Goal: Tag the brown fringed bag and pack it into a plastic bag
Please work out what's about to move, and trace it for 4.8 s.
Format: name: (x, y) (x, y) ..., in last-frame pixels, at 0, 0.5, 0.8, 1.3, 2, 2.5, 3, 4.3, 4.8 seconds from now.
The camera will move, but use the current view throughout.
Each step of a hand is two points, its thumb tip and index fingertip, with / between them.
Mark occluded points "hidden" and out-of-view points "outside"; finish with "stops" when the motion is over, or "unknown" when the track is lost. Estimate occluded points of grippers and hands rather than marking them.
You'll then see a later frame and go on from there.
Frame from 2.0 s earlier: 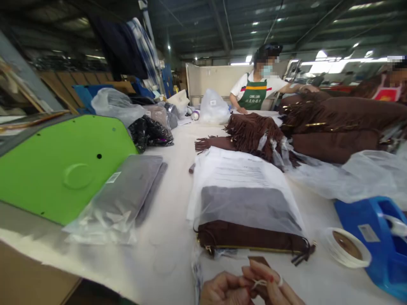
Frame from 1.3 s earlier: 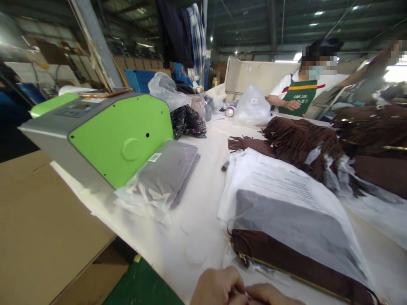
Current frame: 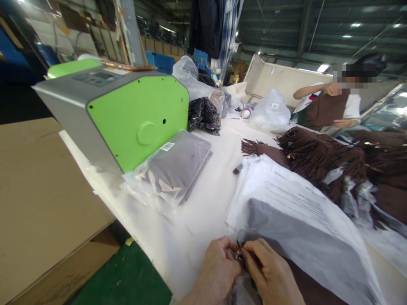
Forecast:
left hand: (237, 272)/(240, 257) (239, 272)/(243, 256) (241, 271)/(243, 255) (234, 263)/(243, 261) (228, 260)/(235, 258) (219, 243)/(224, 246) (218, 239)/(222, 242) (225, 251)/(229, 243) (227, 248)/(230, 244)
right hand: (245, 253)/(243, 260) (248, 251)/(244, 258) (247, 253)/(243, 262) (246, 254)/(241, 263) (254, 265)/(239, 265) (233, 248)/(228, 255) (232, 246)/(228, 253) (236, 245)/(231, 252) (236, 245)/(232, 251)

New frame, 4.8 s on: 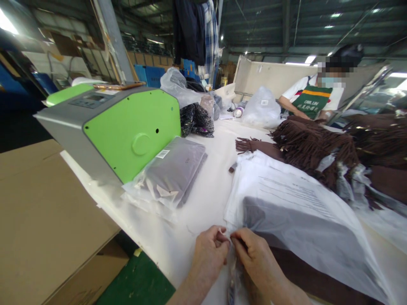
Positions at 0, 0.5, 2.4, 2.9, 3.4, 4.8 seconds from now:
brown fringed bag: (297, 248) (297, 248) (297, 248) (297, 248) (297, 250) (301, 256)
clear plastic bag with printed text: (295, 216) (295, 216) (295, 216) (295, 216) (298, 218) (299, 225)
brown paper hang tag with string: hidden hidden (241, 261) (267, 264) (293, 268) (286, 234)
left hand: (226, 243)/(229, 239) (226, 249)/(228, 249) unknown
right hand: (234, 239)/(231, 245) (237, 236)/(233, 240) (252, 269)/(243, 275) (259, 270)/(250, 254) (330, 269)/(315, 252) (317, 263)/(307, 255)

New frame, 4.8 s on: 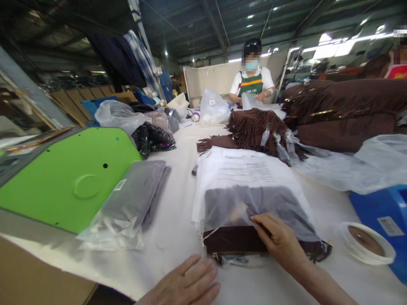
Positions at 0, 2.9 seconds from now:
brown fringed bag: (259, 223) (267, 228)
clear plastic bag with printed text: (253, 198) (261, 206)
left hand: (203, 294)/(216, 285) (226, 239)/(211, 218)

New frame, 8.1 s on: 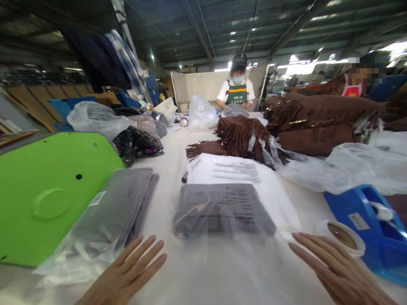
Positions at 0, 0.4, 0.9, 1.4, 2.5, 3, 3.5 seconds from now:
clear plastic bag with printed text: (224, 225) (225, 223) (227, 219) (228, 215) hidden hidden (224, 215)
left hand: (142, 272)/(168, 262) (169, 253)/(186, 253) unknown
right hand: (321, 270)/(294, 255) (282, 255)/(263, 243) unknown

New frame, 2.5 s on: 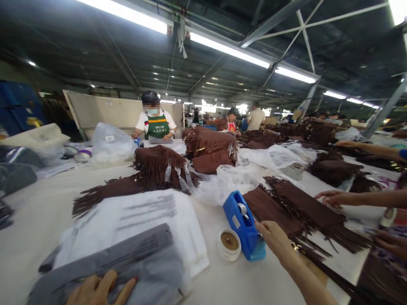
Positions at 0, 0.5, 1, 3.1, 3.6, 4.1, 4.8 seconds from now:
brown fringed bag: hidden hidden (113, 282) hidden hidden (123, 273) (101, 281)
clear plastic bag with printed text: hidden hidden (111, 299) hidden hidden (120, 287) (97, 294)
strip of clear tape: (254, 220) (265, 243) hidden hidden hidden hidden hidden
strip of clear tape: hidden hidden hidden (248, 221) (259, 244) (184, 274) outside
right hand: (256, 220)/(260, 233) (268, 251)/(264, 258) unknown

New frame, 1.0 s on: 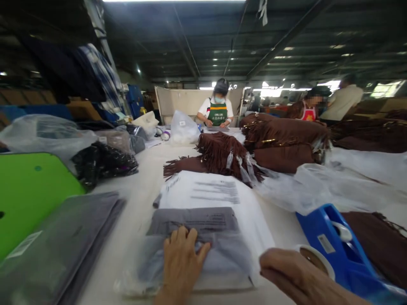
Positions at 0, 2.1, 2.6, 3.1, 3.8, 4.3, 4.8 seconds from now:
brown fringed bag: (194, 236) hidden hidden (199, 233) (187, 231) (186, 232) (180, 235)
clear plastic bag with printed text: (194, 249) hidden hidden (198, 243) (185, 239) (183, 242) (177, 245)
strip of clear tape: hidden (366, 258) (390, 302) (265, 271) (130, 238) (131, 244) (131, 249)

